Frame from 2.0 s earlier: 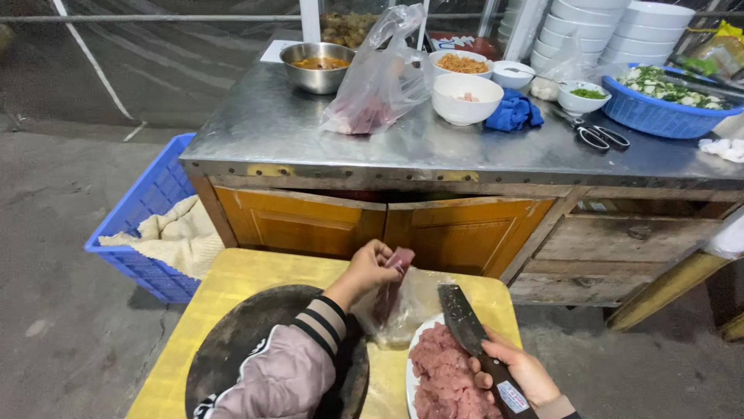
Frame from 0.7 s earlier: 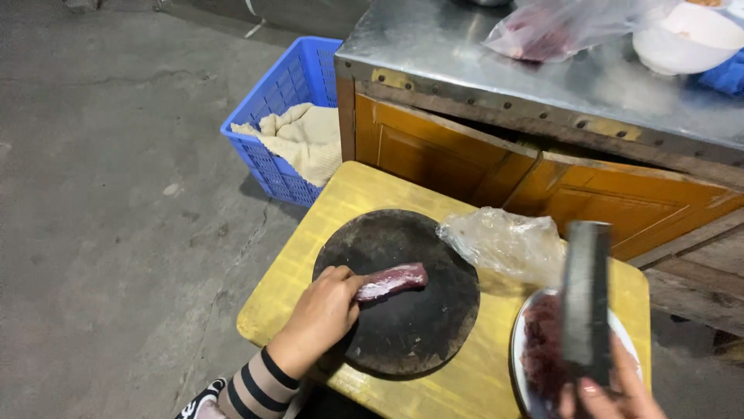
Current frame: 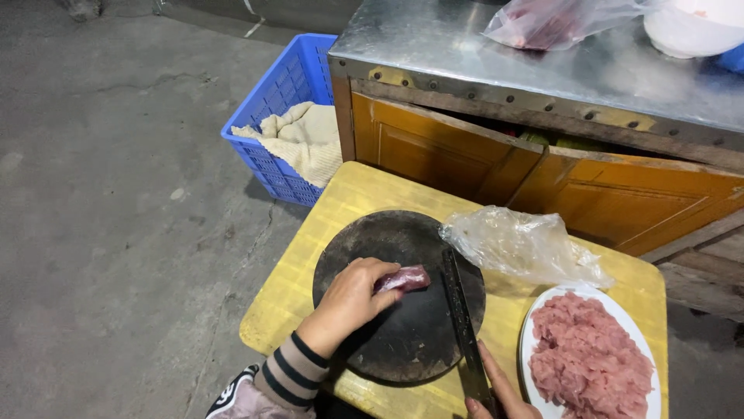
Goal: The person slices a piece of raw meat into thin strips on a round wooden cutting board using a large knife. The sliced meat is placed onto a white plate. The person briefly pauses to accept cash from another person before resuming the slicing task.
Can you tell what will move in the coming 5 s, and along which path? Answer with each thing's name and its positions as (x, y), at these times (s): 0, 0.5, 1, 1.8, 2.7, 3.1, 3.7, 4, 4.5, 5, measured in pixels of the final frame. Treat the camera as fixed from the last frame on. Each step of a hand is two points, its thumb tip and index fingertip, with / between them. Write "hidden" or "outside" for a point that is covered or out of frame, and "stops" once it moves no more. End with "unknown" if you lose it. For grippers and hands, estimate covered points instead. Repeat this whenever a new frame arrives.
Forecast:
large kitchen knife: (462, 320) (443, 321) (452, 322) (431, 313) (430, 317) (421, 296) (432, 297) (428, 318) (428, 316) (428, 308)
long piece of raw meat: (393, 280) (385, 288) (387, 286) (379, 293) (377, 296) stops
left hand: (401, 297)/(398, 268) (351, 311)/(368, 290) (368, 291)/(370, 268) (417, 291)/(415, 288) (410, 291)/(407, 292) (410, 289)/(412, 288) (411, 287)/(410, 287) (407, 292)/(403, 294) (407, 293)/(402, 296) (412, 290)/(412, 290)
right hand: (469, 401)/(479, 342) (456, 403)/(459, 344) (460, 407)/(470, 344) (458, 407)/(444, 360) (453, 410)/(452, 348) (438, 366)/(436, 312) (446, 371)/(450, 315) (453, 406)/(449, 343) (450, 405)/(445, 341) (445, 392)/(443, 333)

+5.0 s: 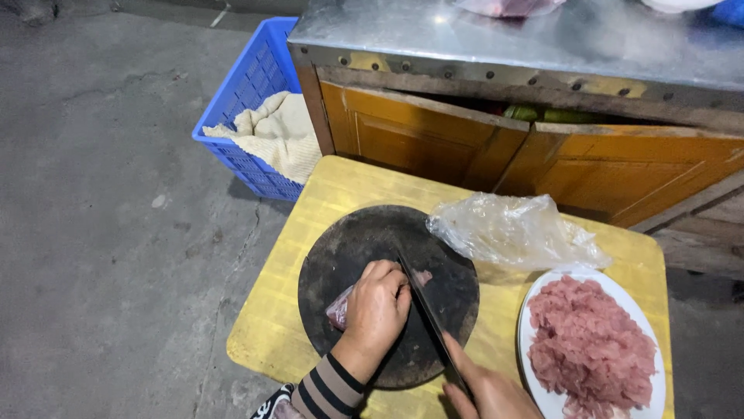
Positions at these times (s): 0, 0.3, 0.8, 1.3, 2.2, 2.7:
large kitchen knife: (424, 303) (423, 294) (414, 290) (407, 284) (413, 289) (408, 285)
right hand: (448, 389)/(441, 328) (437, 349)/(435, 300) (433, 362)/(430, 307) (423, 341)/(423, 290) (430, 361)/(429, 307) (423, 342)/(422, 292)

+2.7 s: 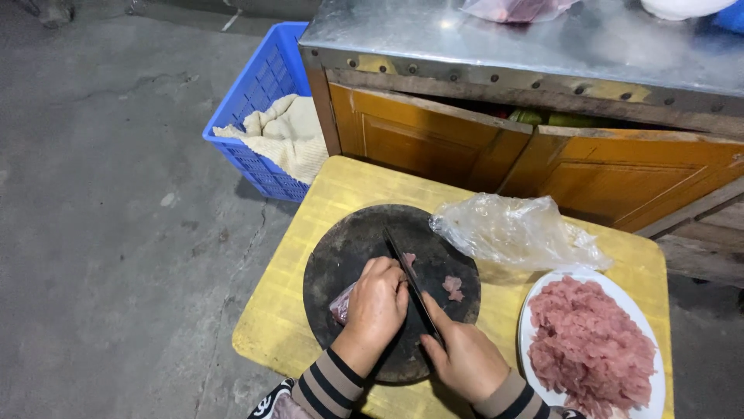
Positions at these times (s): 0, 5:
right hand: (424, 339)/(424, 291) outside

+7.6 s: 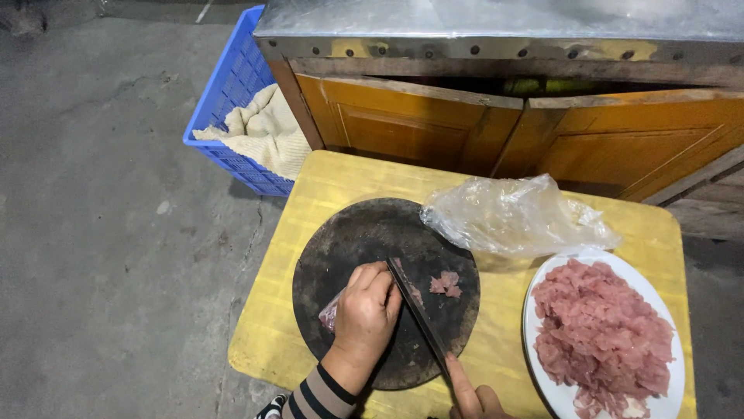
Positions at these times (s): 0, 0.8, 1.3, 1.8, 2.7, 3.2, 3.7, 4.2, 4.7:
large kitchen knife: (418, 314) (411, 303) (407, 298) (416, 292) (399, 284) (413, 301) (398, 290) (391, 272) (417, 298)
right hand: (472, 394)/(447, 358) (443, 394)/(438, 343) (434, 382)/(432, 329) (445, 378)/(441, 324) (424, 366)/(420, 312) (441, 381)/(439, 324) (427, 375)/(421, 318) (417, 348)/(414, 298) (443, 381)/(443, 324)

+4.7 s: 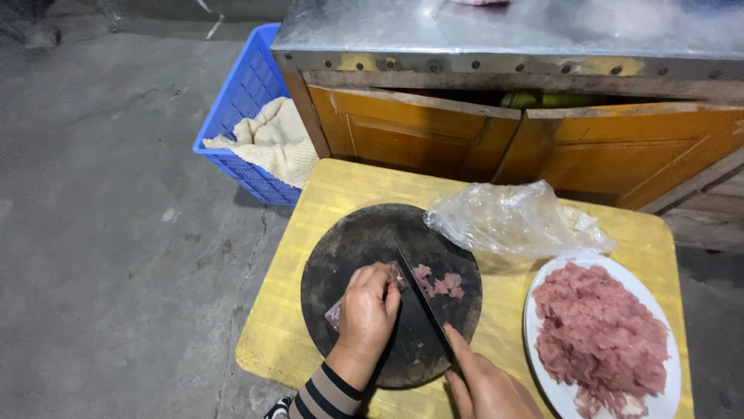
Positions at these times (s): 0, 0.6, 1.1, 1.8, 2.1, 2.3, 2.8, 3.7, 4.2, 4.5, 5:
large kitchen knife: (422, 297) (403, 288) (446, 311) (410, 306) (393, 275) (408, 299) (417, 282) (400, 292) stops
left hand: (391, 283)/(393, 275) (391, 287)/(388, 288) (391, 285)/(392, 286) (387, 287)/(385, 290) (389, 287)/(387, 289) (390, 283)/(390, 285) (389, 285)/(391, 276) (387, 285)/(386, 288) (388, 287)/(389, 288) (386, 284)/(388, 277) (389, 289)/(383, 292)
right hand: (447, 379)/(447, 324) (425, 367)/(424, 313) (480, 413)/(471, 351) (445, 399)/(429, 332) (423, 354)/(412, 296) (437, 383)/(425, 319) (438, 364)/(432, 298) (434, 383)/(419, 319) (434, 378)/(417, 314) (429, 360)/(417, 300) (436, 380)/(416, 316)

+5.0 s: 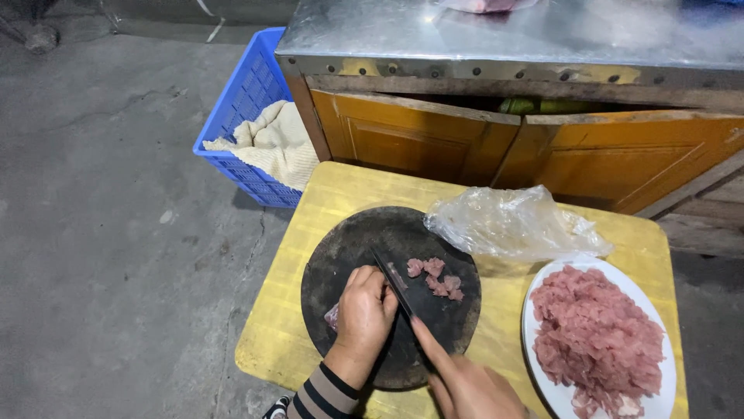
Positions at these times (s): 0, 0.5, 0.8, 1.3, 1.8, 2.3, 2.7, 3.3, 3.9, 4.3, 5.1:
large kitchen knife: (398, 294) (392, 277) (411, 311) (412, 304) (396, 294) (392, 283) (419, 296) (397, 299) (409, 313) (409, 317) (441, 329)
right hand: (435, 381)/(416, 318) (424, 363)/(409, 303) (443, 395)/(422, 326) (446, 393)/(428, 326) (430, 378)/(413, 312) (427, 368)/(408, 305) (447, 380)/(436, 312) (433, 386)/(416, 319) (445, 402)/(424, 333) (447, 409)/(428, 343) outside/(477, 368)

